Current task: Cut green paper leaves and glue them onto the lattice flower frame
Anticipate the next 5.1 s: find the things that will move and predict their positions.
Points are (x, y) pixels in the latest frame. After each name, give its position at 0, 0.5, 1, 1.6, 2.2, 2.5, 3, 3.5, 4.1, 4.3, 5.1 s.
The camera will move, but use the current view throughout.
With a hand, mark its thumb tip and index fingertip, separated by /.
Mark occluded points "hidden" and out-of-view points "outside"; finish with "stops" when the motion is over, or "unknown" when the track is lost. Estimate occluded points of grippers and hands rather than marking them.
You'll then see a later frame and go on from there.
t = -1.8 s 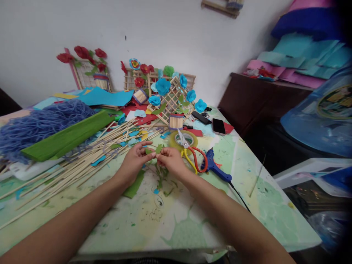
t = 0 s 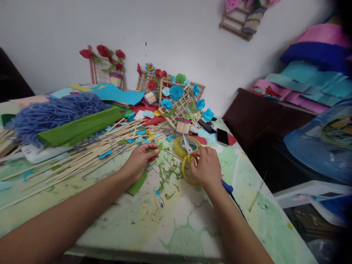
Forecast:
scissors with yellow and red handles: (190, 155) (191, 158) (190, 153) (180, 163) (183, 163) (181, 165) (179, 168) stops
green paper leaf: (160, 147) (164, 157) (159, 147) (173, 164) (167, 161) (163, 155) (161, 153) (162, 153) (162, 154) (162, 153) (161, 156)
left hand: (162, 150)/(158, 147) (164, 160)/(163, 157) (160, 152)/(157, 146) (173, 171)/(171, 165) (172, 165)/(167, 162) (168, 158)/(165, 155) (165, 156)/(164, 153) (165, 155)/(165, 153) (167, 155)/(165, 154) (166, 156)/(164, 155) (165, 159)/(162, 159)
right hand: (194, 159)/(197, 152) (191, 166)/(195, 158) (191, 161)/(197, 152) (172, 168)/(184, 155) (174, 167)/(181, 155) (176, 171)/(180, 156) (172, 175)/(177, 157) (172, 176)/(175, 157) (173, 175)/(174, 160) (174, 176)/(174, 161) (176, 178)/(175, 167)

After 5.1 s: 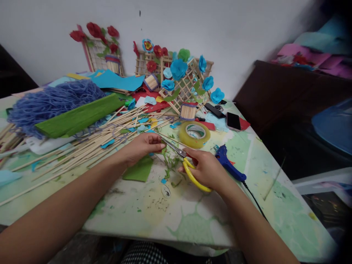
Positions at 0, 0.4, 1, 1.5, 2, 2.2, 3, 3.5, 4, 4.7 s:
scissors with yellow and red handles: (186, 158) (187, 157) (189, 156) (187, 157) (187, 155) (187, 155) (186, 156) (188, 154) (192, 156) (192, 160)
green paper leaf: (163, 144) (164, 145) (167, 146) (165, 142) (166, 145) (169, 151) (178, 158) (180, 156) (169, 146) (165, 145)
left hand: (168, 147)/(166, 147) (169, 147)/(165, 148) (170, 148)/(167, 145) (167, 145)/(168, 140) (169, 147)/(167, 143) (173, 153)/(173, 146) (176, 169)/(182, 152) (178, 164)/(179, 148) (172, 151)/(171, 132) (167, 151)/(167, 127)
right hand: (181, 166)/(181, 155) (182, 163)/(182, 156) (181, 158)/(184, 154) (180, 164)/(184, 146) (181, 162)/(184, 146) (181, 160)/(183, 147) (183, 168)/(177, 151) (181, 165)/(180, 149) (187, 163)/(190, 147) (189, 168)/(188, 150)

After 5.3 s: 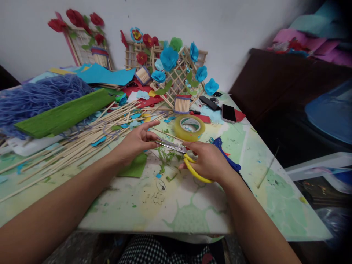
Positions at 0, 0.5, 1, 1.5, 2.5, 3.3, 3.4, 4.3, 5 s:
scissors with yellow and red handles: (186, 154) (186, 154) (186, 154) (186, 155) (189, 133) (195, 136) stops
green paper leaf: (158, 140) (157, 140) (156, 140) (157, 141) (155, 136) (143, 125) (144, 125) (146, 127) (151, 129)
green paper leaf: hidden hidden hidden hidden (152, 147) (152, 147) (150, 146) (161, 124) (161, 125)
left hand: (159, 145)/(160, 123) (160, 145)/(160, 123) (160, 144)/(159, 123) (160, 145)/(161, 124) (160, 137)/(159, 130) (148, 127)/(145, 123) (146, 126)/(145, 123) (146, 130)/(144, 125) (153, 133)/(150, 132)
right hand: (182, 161)/(181, 144) (182, 161)/(182, 145) (183, 162)/(182, 146) (183, 162)/(182, 148) (193, 136)/(194, 133) (162, 140)/(163, 140) (153, 142)/(153, 142) (160, 125)/(161, 124) (157, 126)/(162, 127)

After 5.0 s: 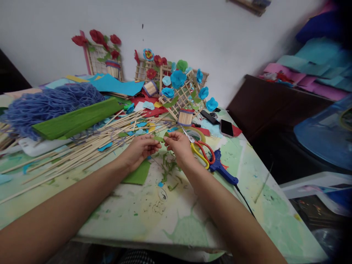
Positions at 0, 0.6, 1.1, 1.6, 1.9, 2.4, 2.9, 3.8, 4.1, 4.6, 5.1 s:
green paper leaf: (158, 139) (157, 139) (157, 139) (154, 136) (153, 136) (155, 136) (150, 131) (167, 147) (163, 140) (155, 134) (154, 135)
green paper leaf: (167, 136) (166, 136) (166, 136) (165, 139) (165, 139) (165, 140) (161, 133) (178, 154) (173, 147) (168, 135) (163, 136)
left hand: (159, 143)/(157, 141) (162, 142)/(162, 138) (165, 143)/(162, 139) (162, 138)/(158, 141) (162, 139)/(157, 141) (162, 140)/(157, 135) (159, 135)/(152, 128) (171, 152)/(169, 144) (171, 147)/(169, 141) (163, 137)/(157, 134) (163, 139)/(159, 137)
right hand: (164, 137)/(167, 137) (163, 137)/(166, 137) (163, 137)/(166, 137) (164, 135)/(167, 141) (162, 137)/(165, 143) (161, 140)/(163, 145) (179, 131)/(180, 132) (175, 131)/(157, 144) (174, 129)/(156, 143) (175, 131)/(166, 135) (164, 137)/(165, 141)

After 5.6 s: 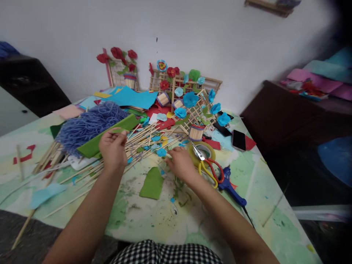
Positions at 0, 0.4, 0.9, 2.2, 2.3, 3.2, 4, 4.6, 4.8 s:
scissors with yellow and red handles: (206, 164) (206, 164) (206, 164) (206, 164) (206, 164) (206, 164) (204, 162) (189, 172) (191, 172)
green paper leaf: (117, 131) (117, 131) (119, 132) (169, 164) (172, 173) (177, 162) (173, 159) (183, 177) (180, 173)
green paper leaf: (123, 132) (120, 133) (122, 133) (170, 157) (170, 157) hidden hidden hidden hidden
green paper leaf: (140, 150) (142, 143) (146, 142) (180, 155) (182, 160) (178, 161) (172, 159) (182, 177) (179, 173)
left hand: (128, 131)/(120, 130) (127, 132)/(122, 131) (130, 133)/(124, 132) (173, 172)/(173, 168) (173, 180)/(175, 178) (177, 164)/(177, 161) (175, 164)/(171, 162) (187, 182)/(182, 181) (183, 176)/(178, 174)
right hand: (164, 159)/(165, 159) (142, 148)/(142, 149) (146, 144)/(145, 148) (183, 154)/(182, 158) (186, 157)/(185, 162) (182, 163)/(180, 155) (204, 170)/(210, 155) (183, 181)/(187, 167) (185, 178)/(190, 163)

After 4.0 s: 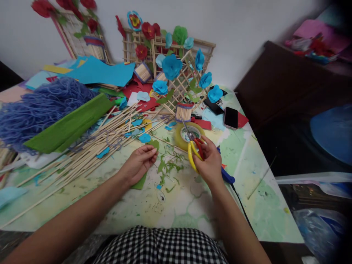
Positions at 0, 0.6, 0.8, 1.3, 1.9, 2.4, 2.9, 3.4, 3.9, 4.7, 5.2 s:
scissors with yellow and red handles: (192, 144) (175, 157) (178, 157) (174, 165) (173, 165) (174, 166) (174, 167) (174, 167) (173, 168) (176, 164) (191, 138)
green paper leaf: (155, 145) (168, 163) (165, 159) (153, 149) (153, 148) (153, 148) (152, 146) stops
green paper leaf: (155, 145) (169, 163) (166, 159) (152, 148) (153, 147) (152, 147) (151, 145) (151, 145) (151, 145) stops
left hand: (158, 150)/(154, 149) (172, 169)/(168, 168) (167, 163)/(162, 160) (158, 154)/(155, 148) (159, 153)/(156, 148) (158, 153)/(156, 149) (157, 150)/(152, 148) (156, 150)/(152, 148) (153, 150)/(151, 149) (152, 151)/(150, 151) (153, 148)/(149, 145)
right hand: (192, 153)/(199, 136) (167, 168)/(173, 152) (170, 165)/(176, 148) (168, 174)/(173, 153) (167, 175)/(172, 154) (166, 175)/(172, 155) (167, 174)/(171, 156) (167, 175)/(170, 158) (168, 174)/(168, 161) (171, 171)/(174, 156) (196, 146)/(197, 133)

